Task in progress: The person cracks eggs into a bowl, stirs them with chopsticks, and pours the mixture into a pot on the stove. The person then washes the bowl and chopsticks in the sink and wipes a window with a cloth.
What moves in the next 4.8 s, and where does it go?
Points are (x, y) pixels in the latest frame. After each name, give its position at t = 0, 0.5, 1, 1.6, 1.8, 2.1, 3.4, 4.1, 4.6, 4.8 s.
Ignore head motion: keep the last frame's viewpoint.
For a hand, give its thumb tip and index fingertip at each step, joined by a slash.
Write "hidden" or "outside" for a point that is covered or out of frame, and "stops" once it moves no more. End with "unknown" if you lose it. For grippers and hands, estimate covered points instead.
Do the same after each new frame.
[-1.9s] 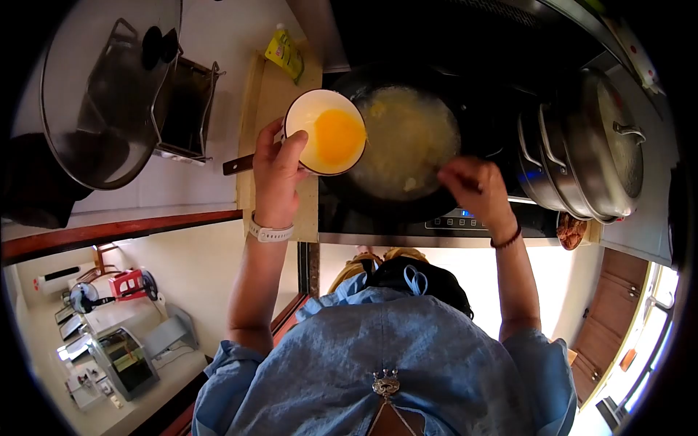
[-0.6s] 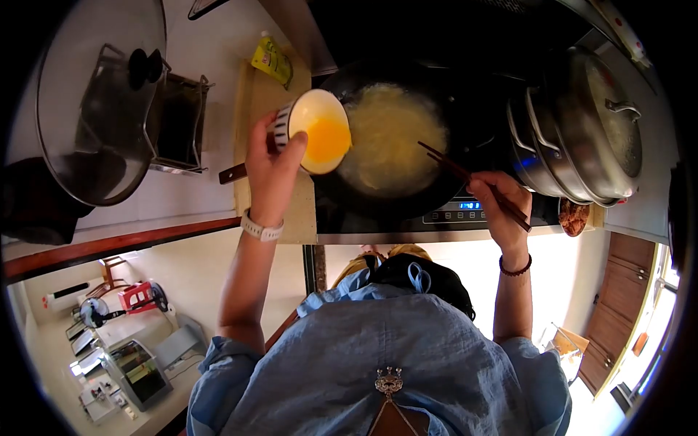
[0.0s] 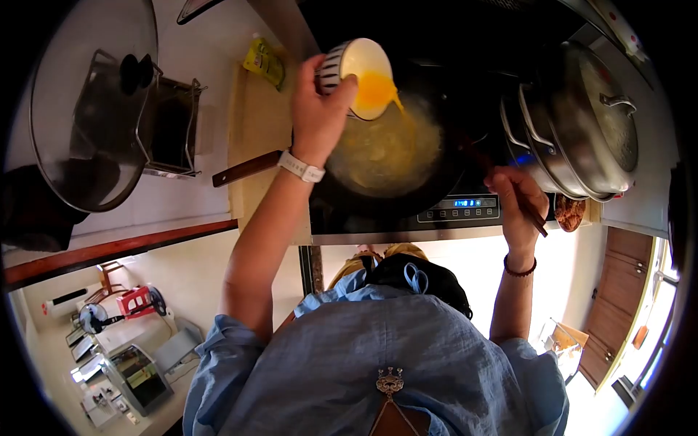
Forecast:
white bowl with blue stripes: (358, 78) (298, 121) (302, 121) (293, 104) (297, 106) (307, 106) (337, 89) (350, 89) (348, 87) (343, 86)
pair of brown wooden chopsticks: (504, 187) (391, 157) (412, 178) (446, 190) (439, 177) (385, 182) (409, 175) (416, 158) (413, 172) (401, 171)
left hand: (354, 75)/(330, 56) (282, 122)/(263, 105) (294, 124)/(271, 102) (295, 134)/(253, 96) (294, 132)/(254, 92) (297, 120)/(265, 80) (325, 93)/(313, 51) (335, 108)/(341, 62) (333, 104)/(336, 59) (327, 99)/(331, 55)
right hand: (497, 180)/(496, 174) (391, 170)/(390, 162) (405, 188)/(406, 183) (451, 198)/(452, 187) (446, 197)/(449, 185) (399, 221)/(398, 208) (413, 195)/(409, 188) (423, 181)/(421, 167) (413, 191)/(413, 181) (411, 191)/(406, 177)

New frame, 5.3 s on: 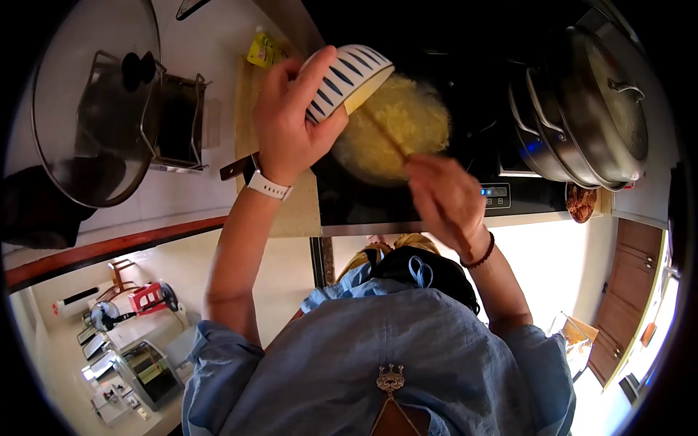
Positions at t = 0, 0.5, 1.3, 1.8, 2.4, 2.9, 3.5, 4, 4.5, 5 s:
white bowl with blue stripes: (349, 81) (311, 105) (329, 105) (382, 108) (360, 106) (361, 106) (360, 99) (377, 110) (343, 108) (335, 114)
pair of brown wooden chopsticks: (406, 159) (409, 135) (407, 139) (371, 205) (346, 190) (348, 188) (347, 187) (360, 180) (431, 153) (394, 168)
left hand: (327, 96)/(333, 52) (278, 100)/(279, 91) (299, 103)/(315, 106) (343, 97)/(368, 103) (323, 93)/(340, 94) (325, 93)/(342, 95) (320, 85)/(339, 88) (331, 104)/(354, 110) (315, 110)/(312, 97) (319, 119)/(299, 98)
right hand: (420, 181)/(415, 170) (414, 147)/(412, 138) (403, 145)/(404, 133) (390, 221)/(383, 201) (397, 237)/(404, 227) (392, 228)/(396, 222) (411, 262)/(420, 265) (359, 218)/(356, 192) (437, 175)/(436, 160) (409, 195)/(409, 181)

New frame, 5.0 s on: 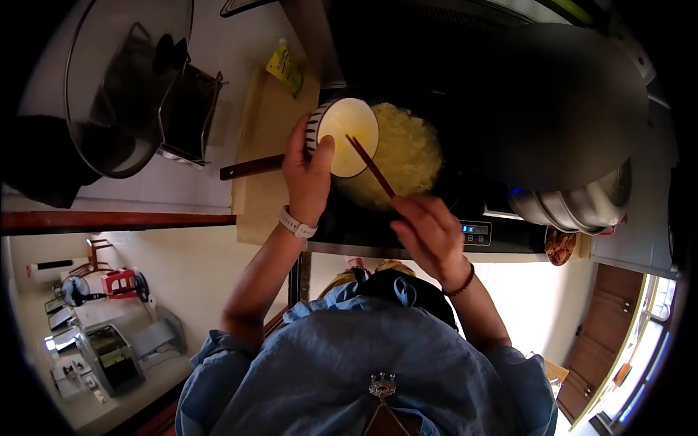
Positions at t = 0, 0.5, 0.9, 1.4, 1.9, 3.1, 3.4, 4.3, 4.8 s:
white bowl with blue stripes: (344, 137) (350, 130) (358, 126) (331, 128) (310, 146) (331, 167) (385, 206) (593, 348) (637, 327)
pair of brown wooden chopsticks: (390, 193) (409, 195) (428, 189) (399, 207) (424, 131) (482, 210) (512, 317) (597, 403) hidden
left hand: (329, 139)/(313, 116) (343, 148)/(328, 109) (349, 148)/(343, 106) (324, 141)/(302, 108) (296, 151)/(276, 128) (307, 171)/(313, 160) (359, 201)/(375, 192) (600, 344)/(596, 340) (642, 321)/(639, 321)
right hand: (400, 219)/(402, 206) (401, 218)/(402, 202) (416, 209)/(418, 197) (411, 226)/(415, 218) (426, 128)/(425, 131) (441, 194)/(439, 187) (512, 257)/(482, 251) (593, 385)/(589, 378) (632, 358)/(630, 352)

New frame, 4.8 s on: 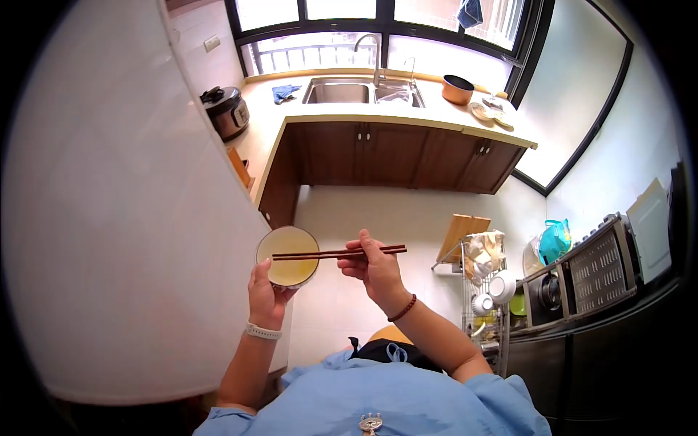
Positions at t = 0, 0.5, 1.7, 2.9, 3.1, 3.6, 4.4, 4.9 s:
white bowl with blue stripes: (288, 257) (305, 125) (322, 86) (349, 73) (351, 73) (351, 84) (349, 91) (351, 95)
pair of brown wooden chopsticks: (339, 253) (342, 97) (353, 103) (353, 81) stops
left hand: (268, 259)/(276, 256) (294, 121)/(298, 126) (317, 82)/(318, 88) (345, 72)/(343, 73) (346, 72)/(345, 73) (347, 80)/(342, 78) (343, 89)/(344, 88) (348, 93)/(345, 92)
right hand: (366, 231)/(351, 245) (349, 104)/(341, 114) (356, 118)/(357, 118) (386, 70)/(387, 74) (387, 72)/(389, 75) (355, 86)/(356, 89) (356, 88)/(357, 88) (357, 95)/(358, 98)

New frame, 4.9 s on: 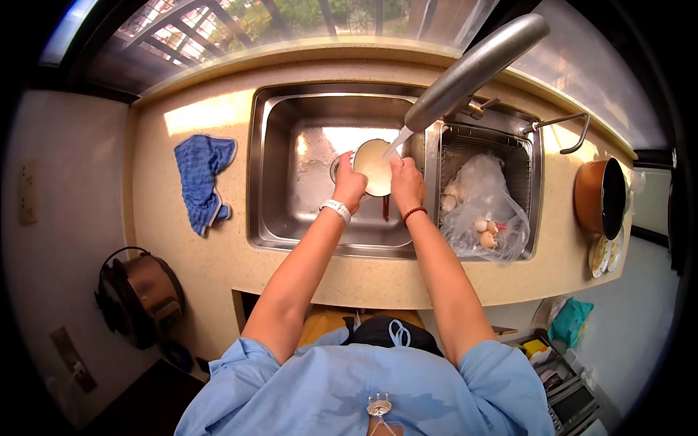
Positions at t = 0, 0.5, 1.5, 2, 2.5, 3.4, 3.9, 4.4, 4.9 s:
white bowl with blue stripes: (376, 167) (369, 157) (368, 166) (385, 164) (385, 146) (364, 173) (366, 173) (373, 154) (378, 169)
left hand: (368, 178)/(358, 151) (364, 175)/(349, 152) (349, 167)/(350, 164) (396, 174)/(380, 149) (376, 150)/(367, 139) (353, 168)/(360, 161) (362, 179)/(361, 161) (363, 163)/(361, 142) (365, 181)/(358, 149)
right hand: (394, 166)/(396, 169) (372, 176)/(371, 174) (356, 178)/(357, 173) (367, 185)/(365, 177) (375, 175)/(371, 163) (377, 191)/(370, 176) (386, 187)/(394, 165) (396, 165)/(396, 152) (391, 161)/(401, 160)

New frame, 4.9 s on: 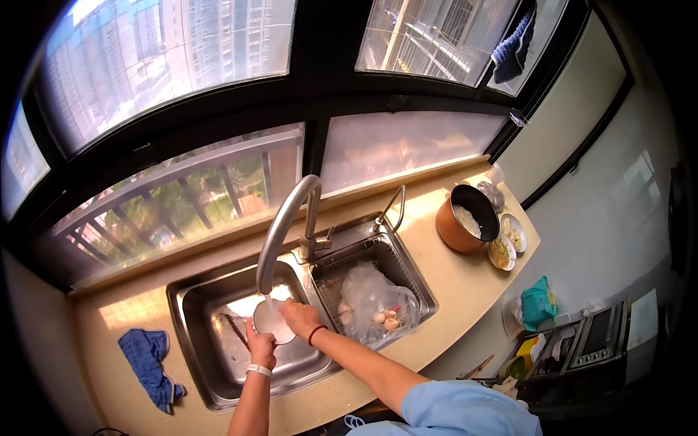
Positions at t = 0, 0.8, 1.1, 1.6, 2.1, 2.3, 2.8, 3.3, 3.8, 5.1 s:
white bowl with blue stripes: (275, 320) (271, 317) (275, 329) (261, 313) (269, 311) (261, 316) (278, 315) (272, 318) (261, 319) (273, 343)
left hand: (269, 333)/(255, 312) (263, 315)/(253, 312) (268, 298)/(273, 300) (251, 309)/(249, 305) (253, 314)/(257, 312) (251, 318)/(253, 313) (265, 311)/(269, 301) (258, 315)/(262, 309) (246, 319)/(250, 314) (275, 354)/(289, 350)
right hand: (281, 311)/(289, 307) (270, 339)/(270, 336) (282, 336)/(274, 330) (277, 330)/(272, 329) (275, 332)/(265, 324) (282, 327)/(280, 314) (288, 311)/(279, 300) (275, 310)/(275, 307) (277, 342)/(281, 342) (303, 339)/(279, 311)

